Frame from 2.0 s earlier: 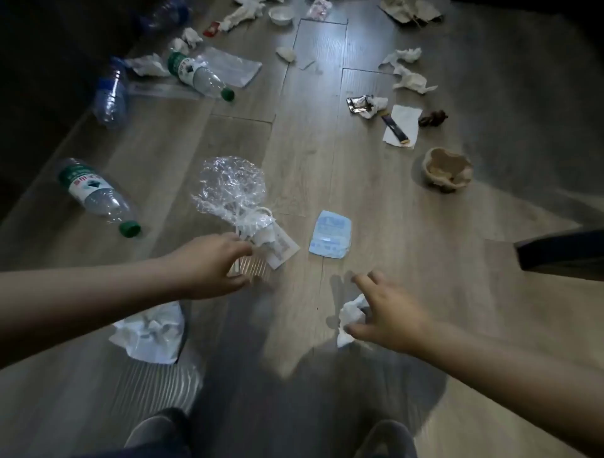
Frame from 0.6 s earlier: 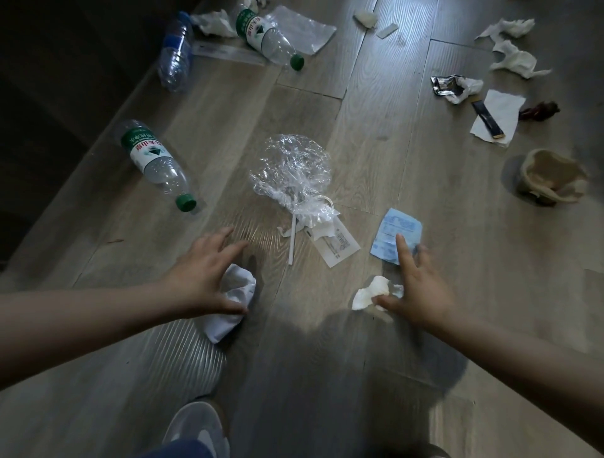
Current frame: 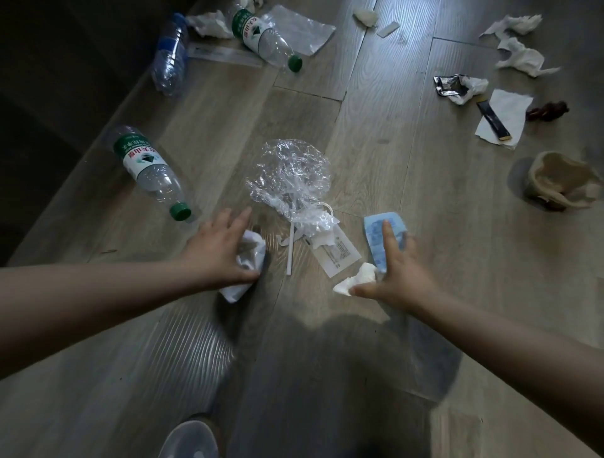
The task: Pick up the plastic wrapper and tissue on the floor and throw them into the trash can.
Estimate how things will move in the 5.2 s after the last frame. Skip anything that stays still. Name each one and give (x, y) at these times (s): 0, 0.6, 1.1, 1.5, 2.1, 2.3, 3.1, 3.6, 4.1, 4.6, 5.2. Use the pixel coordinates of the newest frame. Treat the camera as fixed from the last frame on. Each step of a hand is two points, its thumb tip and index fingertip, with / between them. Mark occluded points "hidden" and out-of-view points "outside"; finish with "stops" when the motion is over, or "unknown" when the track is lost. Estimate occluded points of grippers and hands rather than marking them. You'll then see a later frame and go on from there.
clear crumpled plastic wrapper: (293, 181) (300, 181) (284, 184) (274, 180) (271, 192) (267, 191) (252, 201) (247, 204) (246, 201) (247, 204) (229, 199)
white plastic bag: (245, 263) (273, 255) (258, 247) (268, 252) (256, 255) (251, 253) (214, 265) (218, 268) (222, 269) (216, 272) (205, 277)
white tissue with blue packet: (373, 264) (362, 240) (356, 235) (357, 235) (354, 228) (357, 223) (339, 194) (309, 214) (301, 211) (307, 209) (327, 218)
left hand: (260, 275)/(250, 205) (308, 252)/(294, 199) (295, 245)/(278, 200) (302, 208)/(275, 200) (276, 224)/(269, 216) (266, 224)/(261, 217) (269, 212)/(233, 223) (256, 233)/(238, 230) (254, 233)/(240, 230) (250, 238)/(241, 230) (245, 225)/(239, 223)
right hand: (349, 290)/(387, 218) (326, 265)/(372, 207) (325, 256)/(369, 203) (327, 256)/(369, 205) (340, 245)/(362, 223) (353, 238)/(362, 231) (341, 196)/(345, 194) (293, 228)/(319, 188) (272, 229)/(314, 193) (304, 214)/(316, 203) (320, 223)/(331, 220)

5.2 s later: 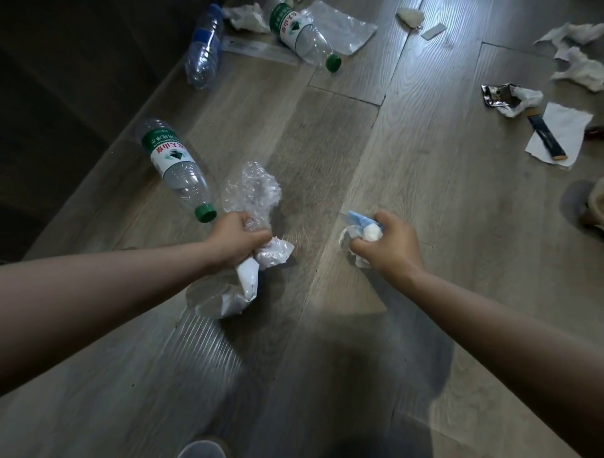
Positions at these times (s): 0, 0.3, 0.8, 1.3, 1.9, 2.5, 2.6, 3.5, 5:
clear crumpled plastic wrapper: (257, 203) (268, 206) (282, 74) hidden hidden hidden hidden hidden hidden
white plastic bag: (231, 291) (247, 293) (244, 336) hidden hidden hidden hidden hidden hidden
white tissue with blue packet: (361, 232) (392, 236) outside hidden hidden hidden hidden hidden hidden
left hand: (272, 233)/(266, 231) (301, 236)/(280, 234) (367, 156)/(335, 159) unknown
right hand: (353, 237)/(365, 235) (380, 244)/(385, 243) outside unknown

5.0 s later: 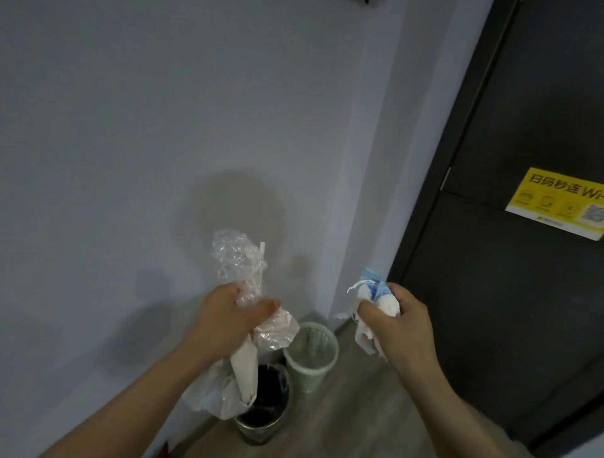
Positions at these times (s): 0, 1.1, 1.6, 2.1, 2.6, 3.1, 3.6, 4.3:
clear crumpled plastic wrapper: (245, 276) (247, 349) (251, 382) (248, 382) (247, 377) (248, 385) (243, 382) (259, 350)
white plastic bag: (226, 382) (245, 406) (248, 435) (250, 429) (266, 392) (266, 392) (266, 392) hidden
white tissue with blue packet: (376, 302) (307, 334) (295, 375) (286, 379) (282, 377) (273, 382) (262, 388) hidden
left hand: (277, 296)/(252, 311) (266, 356)/(253, 367) (264, 396)/(256, 402) (259, 386)/(241, 384) (253, 381)/(251, 381) (240, 391)/(238, 396) (241, 393)/(243, 396) (253, 355)/(249, 361)
right hand: (358, 304)/(361, 300) (303, 335)/(303, 338) (291, 374)/(292, 378) (282, 379)/(284, 381) (279, 379)/(281, 379) (270, 385)/(274, 381) (266, 394)/(269, 382) (281, 365)/(280, 357)

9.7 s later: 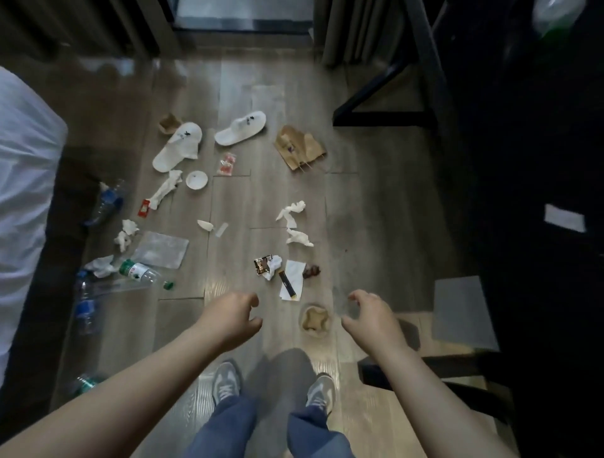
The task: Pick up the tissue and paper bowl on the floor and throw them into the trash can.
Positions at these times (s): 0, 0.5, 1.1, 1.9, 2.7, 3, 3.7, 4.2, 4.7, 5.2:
brown paper bowl: (315, 319) (315, 319) (315, 319) (315, 319) (315, 319) (313, 323) (321, 293) stops
dark red grapes: (311, 271) (311, 271) (311, 271) (310, 278) (315, 320) (313, 322) (320, 295) stops
left hand: (264, 311)/(258, 296) (273, 303)/(270, 296) (274, 298)/(274, 291) (265, 299)/(265, 291) (272, 305)/(272, 298) (273, 305)/(273, 298) (277, 287)/(272, 278) (295, 278)/(278, 253) (303, 283)/(282, 255) (296, 280)/(282, 259)
right hand: (345, 314)/(350, 292) (318, 310)/(322, 293) (311, 295)/(313, 277) (312, 281)/(311, 275) (312, 325)/(316, 314) (306, 331)/(312, 308) (312, 307)/(321, 278) stops

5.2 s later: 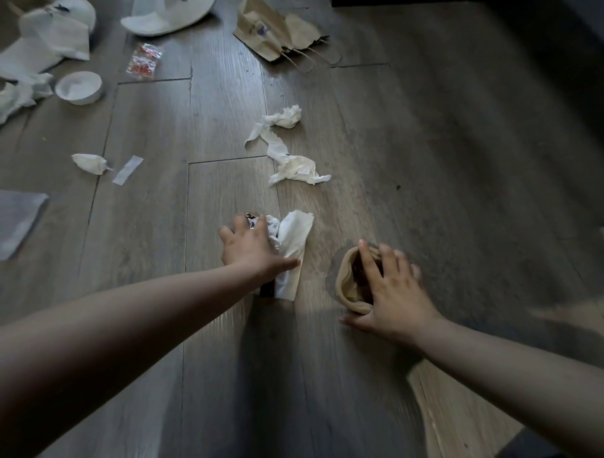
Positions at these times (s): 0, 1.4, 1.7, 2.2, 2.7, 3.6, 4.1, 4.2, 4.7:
brown paper bowl: (360, 279) (355, 275) (349, 253) (347, 229) outside hidden hidden hidden hidden
dark red grapes: (361, 275) (359, 280) (352, 259) (351, 234) hidden hidden hidden hidden hidden
white tissues with dark wrappers: (283, 244) (263, 212) (250, 210) (258, 226) outside hidden hidden hidden hidden
left hand: (300, 257)/(263, 214) (258, 223)/(241, 224) (249, 227)/(241, 225) (256, 237)/(256, 221) unknown
right hand: (338, 316)/(364, 235) (331, 306)/(362, 234) (321, 277)/(361, 213) (323, 248)/(364, 197) unknown

